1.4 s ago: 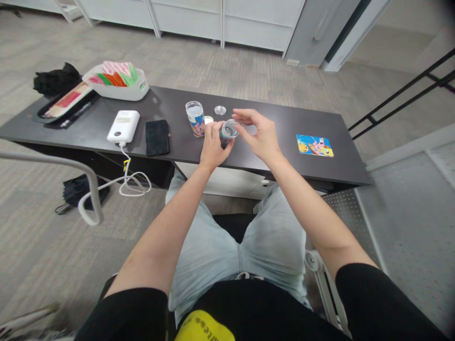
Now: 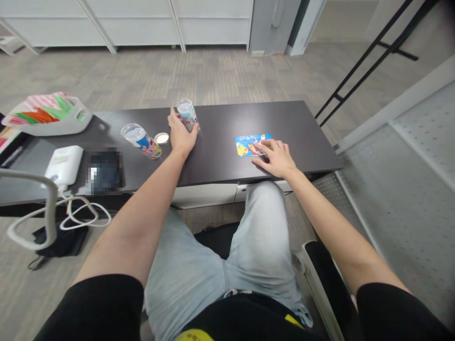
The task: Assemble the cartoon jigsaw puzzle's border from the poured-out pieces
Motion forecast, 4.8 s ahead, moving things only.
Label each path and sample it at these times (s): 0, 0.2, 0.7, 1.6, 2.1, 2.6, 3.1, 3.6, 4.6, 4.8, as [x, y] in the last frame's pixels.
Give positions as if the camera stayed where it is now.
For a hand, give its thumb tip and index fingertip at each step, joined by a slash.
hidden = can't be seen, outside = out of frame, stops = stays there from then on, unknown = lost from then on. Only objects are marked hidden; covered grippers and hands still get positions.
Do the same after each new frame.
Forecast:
cartoon jigsaw puzzle: [254, 145] [240, 144] [233, 147] [230, 147] [228, 144] [227, 141] [229, 141] [229, 139] [228, 131] [228, 130]
left hand: [198, 127]/[181, 108] [211, 135]/[192, 119] [231, 160]/[219, 140] [228, 155]/[221, 142] [221, 147]/[218, 143] [229, 128]/[228, 126] [228, 160]/[223, 137] [229, 155]/[228, 137] [226, 151]/[221, 132] [224, 148]/[223, 133]
right hand: [253, 160]/[253, 146] [239, 162]/[238, 147] [237, 150]/[248, 132] [231, 159]/[242, 137] [232, 158]/[233, 131] [232, 118]/[235, 119] [237, 110]/[239, 114] [235, 114]/[236, 116] [235, 145]/[234, 133] [235, 145]/[234, 132]

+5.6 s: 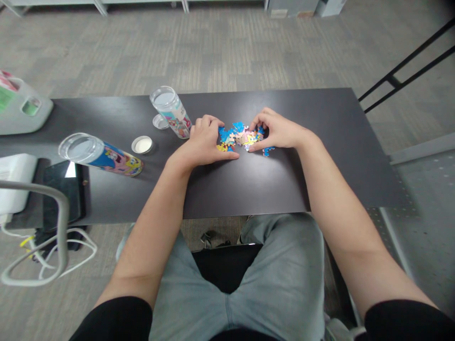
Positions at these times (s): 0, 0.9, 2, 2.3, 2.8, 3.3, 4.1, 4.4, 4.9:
left hand: [233, 158]/[225, 129] [233, 149]/[233, 131] [224, 107]/[228, 103] [230, 112]/[229, 106] [235, 117]/[226, 114] [228, 153]/[227, 139] [228, 143]/[229, 135] [224, 137]/[230, 131] [229, 151]/[229, 147]
right hand: [248, 155]/[250, 133] [246, 152]/[242, 122] [239, 150]/[236, 131] [235, 137]/[243, 137] [236, 130]/[241, 127] [241, 127]/[242, 122] [239, 135]/[244, 126] [243, 137]/[245, 127] [247, 154]/[247, 138]

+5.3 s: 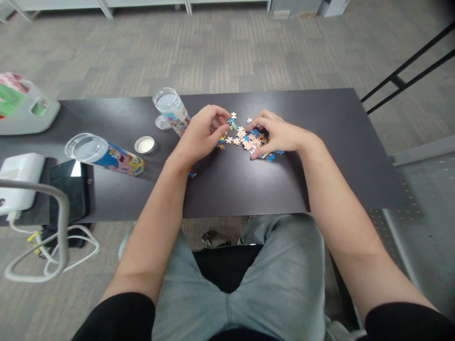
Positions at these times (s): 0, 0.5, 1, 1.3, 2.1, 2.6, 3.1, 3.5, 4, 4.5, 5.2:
clear puzzle tube with pale cartoon label: [173, 112] [173, 112] [173, 112] [173, 112] [173, 112] [173, 112] [175, 114] [157, 116] stops
left hand: [223, 129]/[230, 121] [224, 126]/[230, 126] [225, 128]/[233, 125] [231, 130]/[235, 127] [222, 117]/[222, 110] [206, 192]/[206, 169] [197, 124]/[138, 99] [178, 126]/[125, 108] [221, 133]/[221, 129] [216, 123]/[219, 124] [219, 139]/[215, 129]
right hand: [251, 159]/[247, 136] [249, 159]/[251, 135] [249, 158]/[242, 134] [242, 149]/[241, 137] [249, 127]/[249, 123] [258, 120]/[262, 121] [258, 121]/[261, 124] [257, 121]/[260, 125] [258, 119]/[262, 122] [257, 122]/[262, 124] [254, 130]/[259, 128]

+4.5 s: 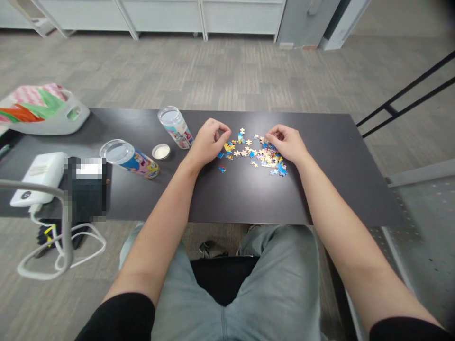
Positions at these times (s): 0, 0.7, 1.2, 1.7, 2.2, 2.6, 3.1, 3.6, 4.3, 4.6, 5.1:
left hand: [226, 136]/[229, 136] [227, 150]/[225, 141] [228, 144]/[229, 143] [255, 146]/[243, 143] [231, 137]/[230, 137] [241, 142]/[240, 136] [239, 124]/[237, 131] [256, 132]/[250, 139] [247, 152]/[249, 148] [241, 148]/[245, 144] [237, 152]/[243, 145]
right hand: [263, 137]/[267, 139] [260, 144]/[265, 143] [262, 142]/[265, 143] [244, 145]/[250, 146] [256, 140]/[260, 142] [265, 134]/[268, 136] [261, 138]/[265, 139] [251, 146]/[254, 146] [266, 160]/[265, 150] [266, 165]/[264, 147] [267, 167]/[267, 147]

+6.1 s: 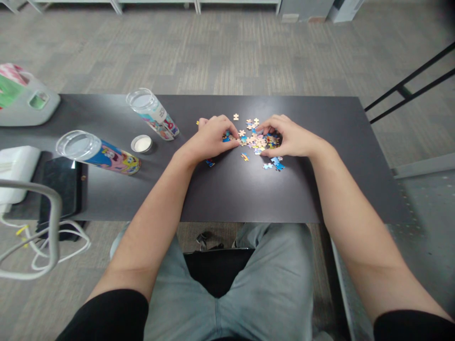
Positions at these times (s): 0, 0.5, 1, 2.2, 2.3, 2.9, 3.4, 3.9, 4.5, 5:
left hand: [235, 144]/[234, 142] [237, 143]/[236, 133] [240, 142]/[239, 141] [245, 141]/[246, 133] [245, 144]/[243, 135] [242, 150]/[235, 145] [242, 143]/[238, 141] [240, 138]/[240, 132] [247, 150]/[245, 142] [247, 152]/[246, 146]
right hand: [260, 157]/[255, 135] [259, 158]/[258, 143] [259, 157]/[256, 139] [261, 159]/[251, 147] [261, 159]/[251, 145] [262, 153]/[257, 139] [255, 159]/[253, 143] [252, 157]/[254, 143] [249, 155]/[251, 139] [251, 135]/[251, 122]

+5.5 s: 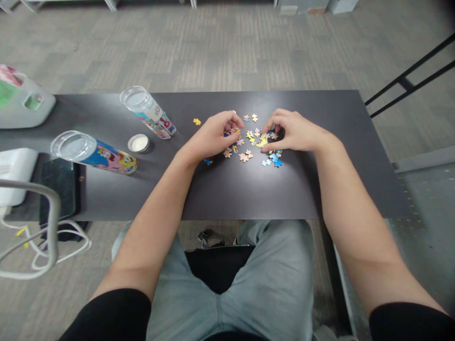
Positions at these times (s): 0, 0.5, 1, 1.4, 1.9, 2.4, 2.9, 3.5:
left hand: [235, 135]/[240, 131] [244, 138]/[247, 127] [242, 138]/[243, 137] [255, 141]/[251, 134] [252, 135]/[248, 138] [237, 133]/[236, 129] [233, 128]/[229, 123] [250, 140]/[247, 141]
right hand: [259, 153]/[265, 137] [260, 151]/[267, 136] [255, 150]/[259, 138] [250, 136]/[254, 133] [249, 130]/[257, 124] [260, 134]/[266, 125] [263, 150]/[272, 143] [259, 135]/[264, 124]

